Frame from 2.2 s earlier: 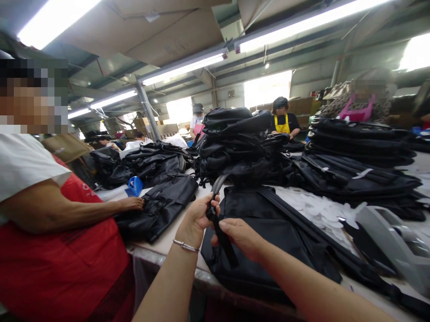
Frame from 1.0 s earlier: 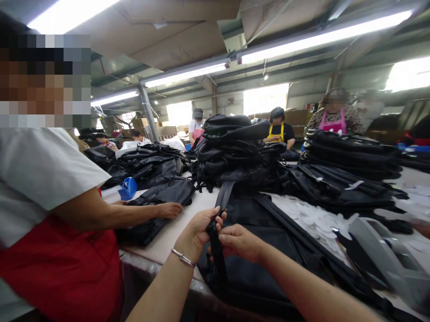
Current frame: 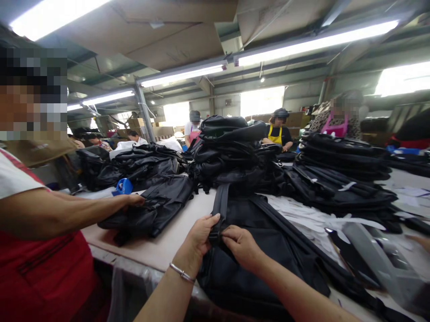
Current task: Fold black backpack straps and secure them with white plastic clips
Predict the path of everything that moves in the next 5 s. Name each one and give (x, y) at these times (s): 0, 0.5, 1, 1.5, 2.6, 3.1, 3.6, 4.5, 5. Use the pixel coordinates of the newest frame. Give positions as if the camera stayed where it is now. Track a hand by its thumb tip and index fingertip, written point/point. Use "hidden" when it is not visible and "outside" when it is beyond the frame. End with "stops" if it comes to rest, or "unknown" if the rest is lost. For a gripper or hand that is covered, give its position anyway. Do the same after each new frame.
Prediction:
black backpack: (259, 249) (259, 252) (258, 245) (261, 249) (257, 257) (256, 256) (252, 255) (249, 256) (248, 257)
left hand: (222, 215)/(221, 220) (222, 218)/(219, 227) (227, 215)/(224, 221) (224, 214)/(222, 219) (222, 221)/(223, 226) (215, 222)/(217, 222) (217, 222)/(219, 224) (227, 248)/(229, 237) (229, 254)/(227, 261)
right hand: (223, 239)/(218, 246) (224, 238)/(226, 244) (230, 237)/(240, 247) (231, 243)/(239, 254) (230, 218)/(228, 219) (210, 256)/(215, 269) (201, 291)/(212, 315) (229, 226)/(233, 238) (227, 223)/(235, 236)

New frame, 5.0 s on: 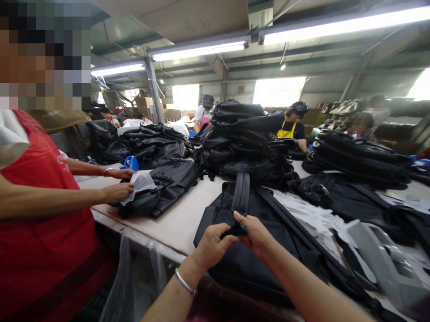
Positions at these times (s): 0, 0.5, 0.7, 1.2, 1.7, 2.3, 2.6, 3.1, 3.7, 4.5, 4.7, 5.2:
black backpack: (255, 243) (257, 242) (258, 242) (258, 243) (258, 242) (257, 241) (257, 243) (257, 245) (257, 244) (261, 241) (262, 241) (263, 238)
left hand: (236, 238)/(233, 244) (221, 240)/(221, 227) (213, 238)/(216, 230) (220, 234)/(223, 229) (235, 218)/(235, 213) (235, 224)/(235, 224) (234, 227)/(235, 229) (230, 228)/(233, 225) (234, 213)/(235, 214) (240, 219)/(239, 219) (239, 223)/(241, 216) (241, 221)/(238, 221)
right hand: (236, 209)/(242, 222) (249, 196)/(253, 206) (248, 196)/(252, 205) (248, 197)/(251, 206) (245, 199)/(247, 208) (245, 203)/(247, 212) (237, 207)/(242, 217) (237, 205)/(242, 216) (248, 202)/(250, 217) (240, 213)/(244, 219) (244, 208)/(252, 215) (239, 210)/(246, 220)

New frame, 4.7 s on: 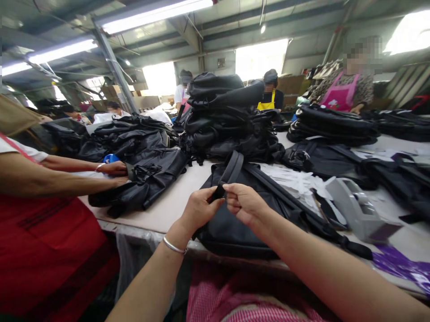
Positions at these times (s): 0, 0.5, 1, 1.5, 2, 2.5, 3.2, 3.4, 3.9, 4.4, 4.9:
black backpack: (245, 213) (246, 210) (246, 211) (242, 211) (245, 213) (246, 214) (246, 213) (247, 214) (250, 212) stops
left hand: (223, 201)/(225, 194) (225, 199)/(223, 200) (225, 201)/(226, 192) (220, 202)/(219, 193) (224, 213)/(225, 211) (217, 211)/(222, 206) (223, 202)/(226, 203) (221, 200)/(222, 201) (220, 198)/(219, 195) (215, 194)/(218, 206) (212, 198)/(212, 208)
right hand: (225, 187)/(233, 191) (220, 189)/(229, 197) (231, 184)/(237, 190) (232, 181)/(234, 188) (225, 184)/(229, 196) (241, 166)/(247, 176) (248, 161)/(254, 173) (246, 163)/(252, 175) (245, 163)/(251, 174) (210, 220)/(213, 227) (218, 201)/(213, 216)

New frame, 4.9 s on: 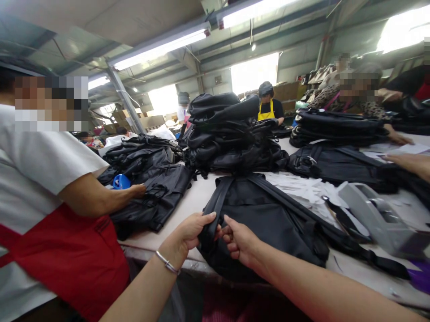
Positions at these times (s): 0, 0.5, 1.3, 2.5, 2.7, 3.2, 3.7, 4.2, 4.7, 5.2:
black backpack: (259, 228) (257, 226) (260, 225) (262, 224) (262, 223) (260, 224) (261, 226) (262, 222) stops
left hand: (218, 215)/(218, 226) (209, 211)/(207, 219) (210, 223)/(208, 225) (211, 203)/(212, 209) (210, 208)/(211, 214) (213, 213)/(215, 220) (216, 220)/(218, 230) (213, 209)/(215, 217) (220, 214)/(222, 225) (216, 214)/(215, 222)
right hand: (225, 218)/(220, 234) (213, 214)/(216, 217) (225, 206)/(223, 211) (212, 215)/(210, 214) (214, 214)/(211, 218) (213, 211)/(216, 220) (216, 216)/(214, 218) (218, 214)/(216, 219) (221, 212)/(218, 217) (224, 211)/(217, 211)

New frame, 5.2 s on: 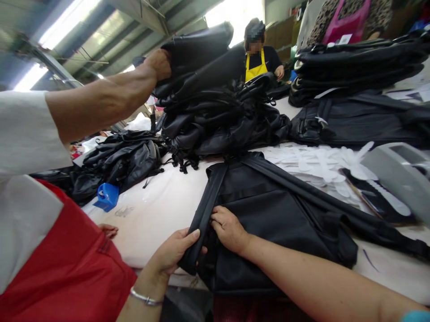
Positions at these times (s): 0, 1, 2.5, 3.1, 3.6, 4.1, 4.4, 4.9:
black backpack: (269, 225) (259, 224) hidden hidden (291, 260) (289, 262) (290, 264) (298, 264)
white plastic clip: hidden hidden hidden (320, 204) (307, 303) (298, 267) (291, 260) (260, 283)
left hand: (202, 231)/(205, 236) (214, 240)/(213, 241) unknown
right hand: (214, 221)/(205, 222) (241, 263)/(234, 240) (345, 181)/(326, 169) (336, 224)/(319, 218) (275, 245)/(277, 245) (309, 281)/(289, 278) (300, 282)/(296, 285) (258, 278)/(256, 285)

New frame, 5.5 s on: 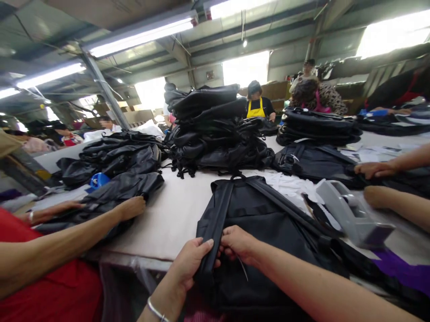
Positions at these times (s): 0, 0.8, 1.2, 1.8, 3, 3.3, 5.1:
black backpack: (259, 246) (243, 244) (242, 243) (244, 242) (249, 241) (250, 242) hidden
white plastic clip: (240, 261) (218, 248) (215, 248) (208, 246) (208, 244) (210, 244) hidden
left hand: (215, 240)/(217, 246) (210, 244)/(212, 248) (209, 245)/(212, 249) (215, 247)/(219, 249) (218, 250)/(223, 255) (220, 248)/(223, 254) unknown
right hand: (219, 244)/(219, 245) (216, 244)/(225, 251) (218, 250)/(219, 248) (210, 246)/(203, 242) (202, 233)/(204, 238) (213, 235)/(222, 244) (244, 236)/(242, 243)

